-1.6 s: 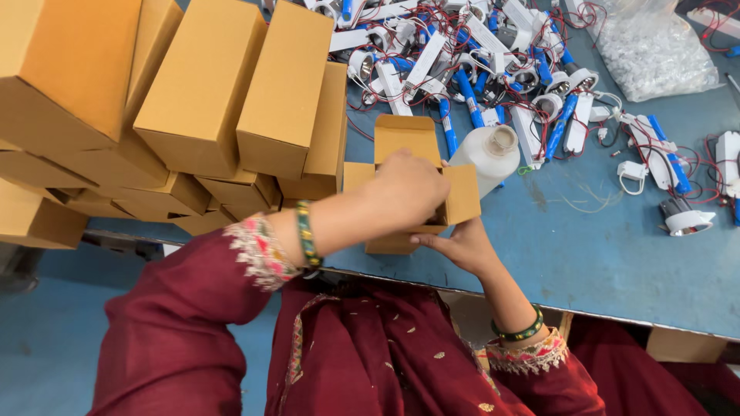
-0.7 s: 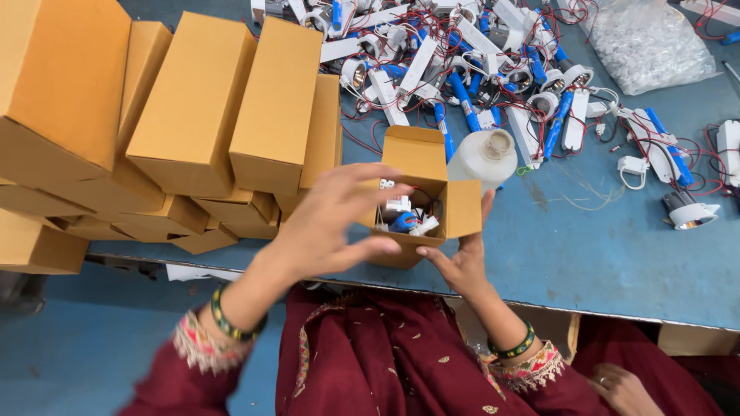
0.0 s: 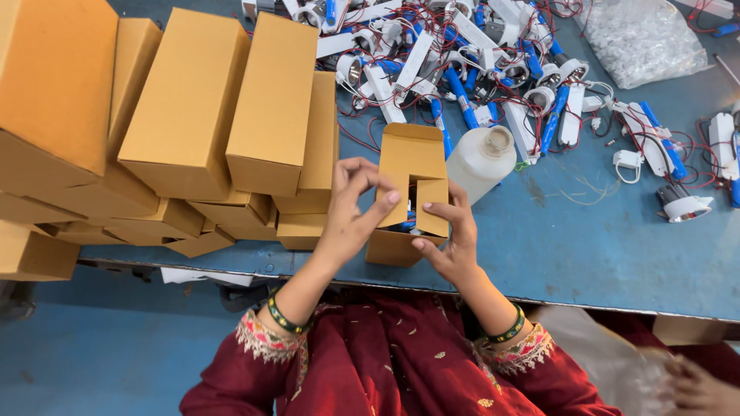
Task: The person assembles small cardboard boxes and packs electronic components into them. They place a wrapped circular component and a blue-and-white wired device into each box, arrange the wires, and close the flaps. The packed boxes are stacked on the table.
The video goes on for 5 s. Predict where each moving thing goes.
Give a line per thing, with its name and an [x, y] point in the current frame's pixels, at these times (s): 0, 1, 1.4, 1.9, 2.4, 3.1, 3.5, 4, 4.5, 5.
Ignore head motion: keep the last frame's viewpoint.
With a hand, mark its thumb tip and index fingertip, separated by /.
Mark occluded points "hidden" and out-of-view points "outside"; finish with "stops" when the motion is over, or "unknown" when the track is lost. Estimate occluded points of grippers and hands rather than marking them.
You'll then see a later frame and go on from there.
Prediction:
small brown cardboard box: [409, 213] [413, 221] [412, 217] [419, 203] [682, 269] outside outside outside outside hidden
small brown cardboard box: [273, 102] [273, 102] [273, 102] [273, 102] [273, 102] [273, 102] [273, 102] [273, 102] [337, 140] [471, 268]
left hand: [395, 198]/[388, 184] [407, 228]/[411, 213] [404, 224]/[412, 213] [395, 236]/[396, 224] [285, 234]/[291, 221] [366, 296]/[374, 280] [386, 288]/[389, 274] [316, 192]/[222, 158] [339, 184]/[284, 136] [448, 257]/[445, 208]
right hand: [412, 239]/[430, 205] [436, 230]/[431, 211] [430, 229]/[432, 211] [393, 246]/[414, 215] [624, 295]/[618, 289] outside [650, 310]/[672, 312] [435, 251]/[446, 236] [441, 258]/[453, 244] [413, 277]/[465, 224]

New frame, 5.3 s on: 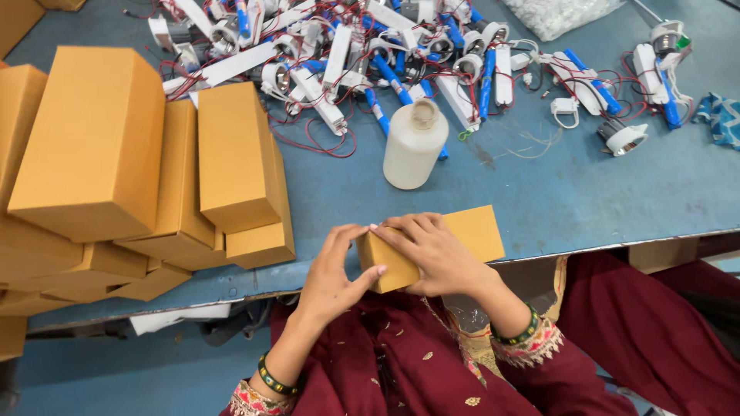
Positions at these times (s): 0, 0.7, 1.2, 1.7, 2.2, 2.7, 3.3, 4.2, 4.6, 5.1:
small brown cardboard box: [430, 248] [443, 241] [441, 244] [441, 245] [401, 270] [417, 260] [426, 289] [436, 315] [420, 323] [419, 319]
left hand: [381, 269]/[367, 235] [395, 288]/[377, 234] [390, 293]/[375, 251] [387, 295]/[374, 252] [355, 320]/[337, 269] [356, 276]/[350, 240] [365, 332]/[358, 290] [362, 358]/[356, 313] [346, 335]/[339, 311] [348, 317]/[344, 295]
right hand: [401, 283]/[377, 222] [402, 287]/[383, 222] [408, 290]/[380, 232] [406, 291]/[375, 264] [382, 312]/[358, 272] [390, 304]/[367, 250] [406, 334]/[357, 299] [409, 358]/[367, 317] [387, 367]/[354, 334] [385, 369]/[353, 333]

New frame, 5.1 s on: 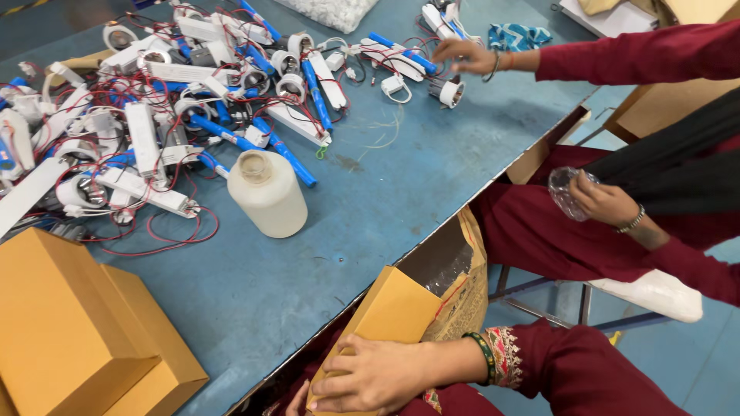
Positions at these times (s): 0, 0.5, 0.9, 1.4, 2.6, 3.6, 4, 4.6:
small brown cardboard box: [376, 341] [378, 340] [391, 349] [352, 347] [294, 253] [276, 287] [334, 309] [332, 289]
left hand: [314, 379]/[298, 360] [314, 388]/[307, 366] outside/[321, 374] [279, 410]/[302, 359] [315, 313]/[288, 308] [313, 326]/[245, 335] [343, 357]/[286, 366] [330, 357]/[266, 355]
right hand: [367, 415]/[317, 405] outside/[317, 402] outside/[329, 407] [397, 368]/[351, 300] [310, 293]/[331, 235] [297, 246]/[280, 218] [358, 261]/[327, 238] [349, 262]/[338, 242]

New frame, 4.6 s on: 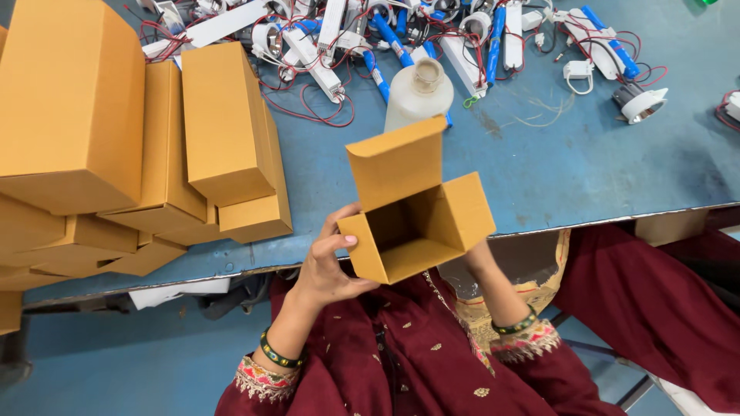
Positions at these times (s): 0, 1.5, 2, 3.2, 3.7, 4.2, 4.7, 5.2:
small brown cardboard box: [414, 225] [391, 168] [411, 262] [375, 167] [367, 174] [365, 166] stops
left hand: [387, 276]/[349, 237] [388, 237]/[351, 185] [383, 251]/[364, 206] [394, 220]/[362, 171] [394, 230]/[347, 179] [391, 252]/[329, 203] [374, 267]/[327, 223] [349, 247]/[300, 209]
right hand: [436, 215]/[434, 193] [423, 222]/[425, 215] [434, 237]/[437, 230] unknown

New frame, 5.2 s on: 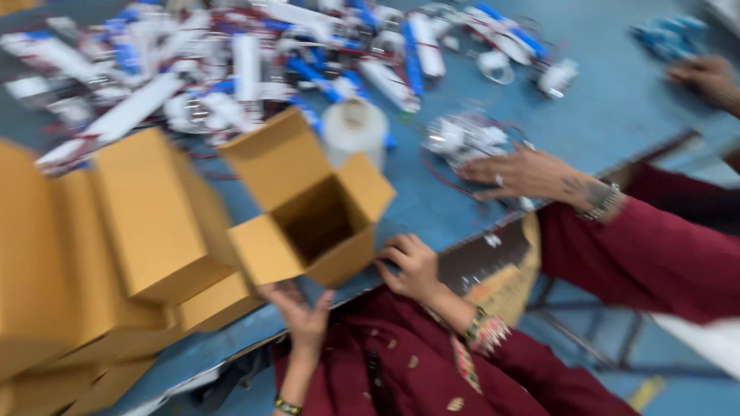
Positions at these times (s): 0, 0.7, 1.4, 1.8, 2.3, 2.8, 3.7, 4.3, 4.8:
plastic-wrapped round white light: [453, 136] [448, 136] [524, 53] outside [461, 196] [447, 263] [433, 270] [414, 261] [416, 254]
left hand: [331, 292]/[270, 269] [324, 284]/[274, 262] [326, 279]/[281, 260] [313, 285]/[277, 267] [410, 356]/[389, 307] [435, 286]/[459, 262] [403, 246]/[437, 246] [421, 272]/[405, 243] [386, 247]/[432, 251]
right hand: [380, 261]/[383, 256] [439, 172]/[462, 98] [498, 66]/[497, 44] [551, 36]/[520, 27] [482, 231]/[444, 180] [461, 274]/[435, 242] [445, 229]/[419, 214] [436, 229]/[430, 225] [436, 235]/[425, 216]

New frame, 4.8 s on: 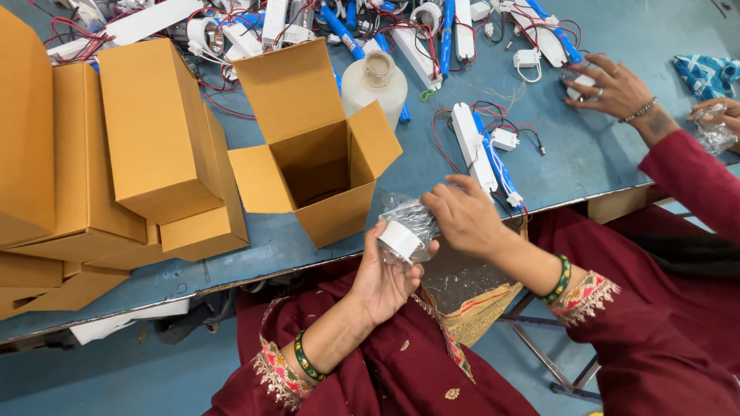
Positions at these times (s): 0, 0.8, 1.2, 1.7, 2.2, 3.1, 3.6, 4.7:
plastic-wrapped round white light: [407, 230] [453, 186] [543, 127] [512, 144] [466, 239] [613, 164] [475, 214] hidden
white driver with blue battery and wires: [483, 150] [483, 150] [483, 150] [493, 143] [441, 202] outside [152, 360] [182, 344]
left hand: [379, 219]/[423, 233] [395, 209]/[423, 205] [430, 136]/[417, 141] [492, 137]/[471, 155] [451, 208]/[450, 198] [263, 288]/[239, 241] [176, 366]/[198, 270] [225, 323]/[250, 292]
right hand: [431, 218]/[425, 197] [477, 195]/[470, 157] [574, 115]/[538, 105] [533, 136]/[507, 120] [498, 222]/[471, 201] [620, 225]/[584, 185] [503, 238]/[475, 206] [569, 126]/[544, 102]

